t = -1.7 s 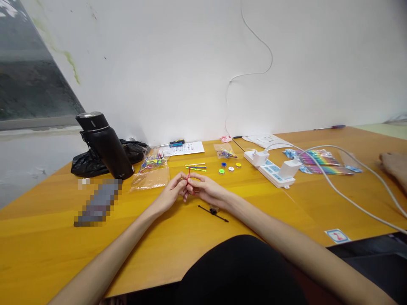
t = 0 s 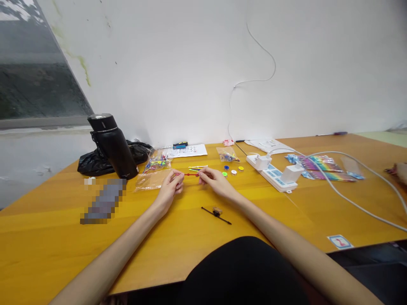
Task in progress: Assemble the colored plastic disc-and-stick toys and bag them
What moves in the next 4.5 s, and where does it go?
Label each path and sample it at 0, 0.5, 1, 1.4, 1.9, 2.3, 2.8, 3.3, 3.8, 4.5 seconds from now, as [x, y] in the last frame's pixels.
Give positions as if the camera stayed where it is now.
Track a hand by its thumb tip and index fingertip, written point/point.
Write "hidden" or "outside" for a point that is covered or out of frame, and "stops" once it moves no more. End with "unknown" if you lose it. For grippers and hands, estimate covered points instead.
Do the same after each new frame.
red plastic disc: [179, 182] [171, 181] [183, 183] [193, 185] [194, 179] [195, 178] [220, 165] [221, 166] [221, 167] [227, 161]
left hand: [186, 174]/[181, 177] [177, 171]/[174, 174] [189, 187]/[190, 179] [195, 186]/[195, 183] [194, 182]/[196, 178] [192, 178]/[195, 178] [194, 182]/[197, 187] [194, 182]/[198, 188] [195, 183]/[199, 190] [203, 198]/[206, 198]
right hand: [198, 173]/[198, 179] [205, 176]/[203, 177] [209, 174]/[207, 177] [207, 174]/[205, 174] [194, 185]/[190, 178] [194, 182]/[194, 178] [214, 162]/[226, 170] [215, 162]/[229, 171] [214, 163]/[229, 173] [224, 163]/[227, 161]

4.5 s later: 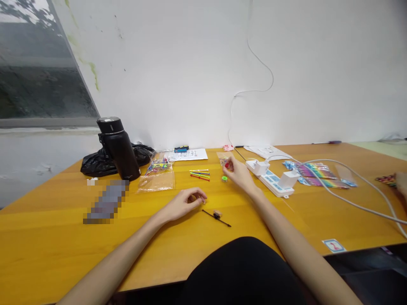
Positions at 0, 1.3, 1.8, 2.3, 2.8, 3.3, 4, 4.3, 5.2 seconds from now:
red plastic disc: [228, 165] [233, 170] stops
black plastic stick: [216, 218] [216, 218] [214, 211] [190, 177] [195, 183] [195, 182] [200, 192] stops
black plastic disc: [217, 215] [217, 215] [213, 208] [189, 179] [193, 183] [194, 184] hidden hidden hidden
left hand: [204, 200]/[207, 201] [206, 209]/[213, 203] [212, 211]/[216, 210] [190, 177]/[189, 174] [196, 181]/[195, 182] [196, 181]/[196, 181] [202, 191]/[203, 198] [203, 194]/[205, 201] [202, 198]/[204, 203]
right hand: [224, 168]/[227, 166] [235, 169]/[232, 169] [234, 165]/[230, 164] [205, 179]/[195, 170] [198, 179]/[196, 178] [198, 183]/[192, 176] [202, 192]/[199, 192] [203, 195]/[200, 195] [203, 199]/[203, 198]

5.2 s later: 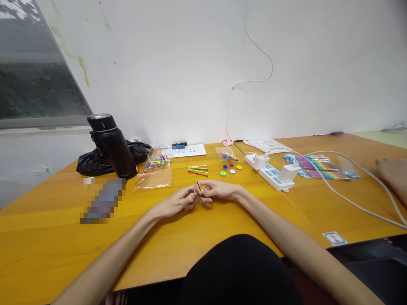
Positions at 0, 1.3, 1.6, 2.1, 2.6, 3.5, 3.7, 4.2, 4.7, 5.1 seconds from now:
black plastic stick: [200, 188] [191, 166] [194, 161] [198, 167] [195, 173] stops
black plastic disc: hidden hidden hidden hidden hidden [190, 187] [191, 186] [205, 167] stops
left hand: [199, 194]/[202, 199] [187, 173]/[184, 178] [194, 180]/[191, 183] [195, 184]/[193, 184] [190, 189]/[194, 183] [191, 185]/[195, 180] [192, 181]/[195, 180] stops
right hand: [201, 195]/[201, 195] [203, 166]/[202, 172] [206, 164]/[204, 167] [205, 168]/[202, 169] [204, 175]/[201, 175] [187, 194]/[187, 186] [187, 192]/[190, 185] [200, 169]/[202, 166] [203, 167]/[199, 162] [202, 168]/[200, 165]

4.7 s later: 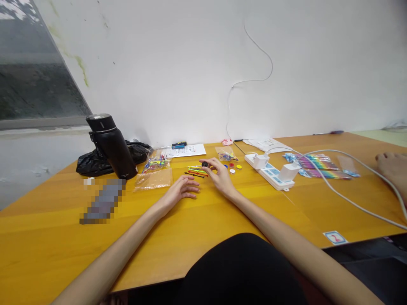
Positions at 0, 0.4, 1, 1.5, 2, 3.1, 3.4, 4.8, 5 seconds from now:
black plastic disc: [205, 164] [204, 165] [206, 166] [223, 158] [219, 168] stops
left hand: [190, 178]/[193, 179] [191, 178]/[193, 180] [191, 178]/[194, 180] [192, 178]/[194, 181] [195, 183]/[196, 184] [193, 190]/[197, 196] stops
right hand: [203, 167]/[199, 162] [202, 168]/[200, 165] [203, 168]/[205, 165] [221, 158]/[220, 156] [216, 169]/[217, 168] [204, 179]/[209, 183] [201, 188]/[205, 191] stops

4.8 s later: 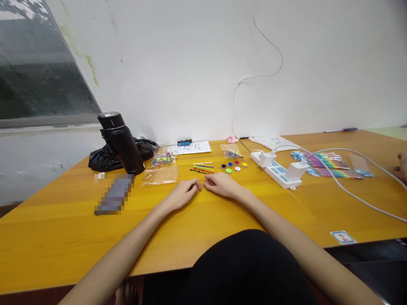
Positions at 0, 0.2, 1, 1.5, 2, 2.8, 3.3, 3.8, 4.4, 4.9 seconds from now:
yellow plastic disc: [244, 164] [244, 164] [244, 164] [244, 164] [244, 164] [244, 164] hidden hidden [193, 179] [194, 179]
left hand: [197, 187]/[201, 191] [197, 187]/[201, 191] [197, 187]/[201, 191] [198, 186]/[201, 191] [197, 187]/[201, 191] [197, 187]/[201, 191] [197, 187]/[200, 191] [198, 184]/[200, 181] stops
right hand: [205, 184]/[210, 187] [205, 184]/[210, 187] [205, 184]/[210, 187] [205, 184]/[210, 187] [205, 184]/[211, 187] [205, 184]/[210, 187] [242, 161]/[242, 160] [220, 163]/[219, 161] [207, 173]/[201, 173] [214, 173]/[210, 169]

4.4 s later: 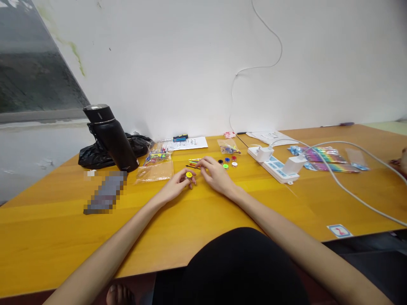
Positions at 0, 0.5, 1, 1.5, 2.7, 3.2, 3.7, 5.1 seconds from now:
yellow plastic stick: [196, 161] [196, 161] [196, 161] [196, 161] [202, 162] [193, 158] [186, 169] [189, 172]
left hand: [194, 179]/[196, 176] [193, 181]/[196, 178] [194, 181]/[196, 178] [194, 181]/[197, 178] [194, 181]/[196, 178] [194, 178]/[194, 174] [193, 174]/[192, 174] [192, 171]/[191, 174]
right hand: [203, 168]/[196, 169] [211, 168]/[206, 164] [215, 169]/[206, 161] [215, 169]/[207, 161] [213, 164]/[215, 163] [203, 162]/[203, 161] [197, 173]/[199, 173] [196, 180]/[198, 179]

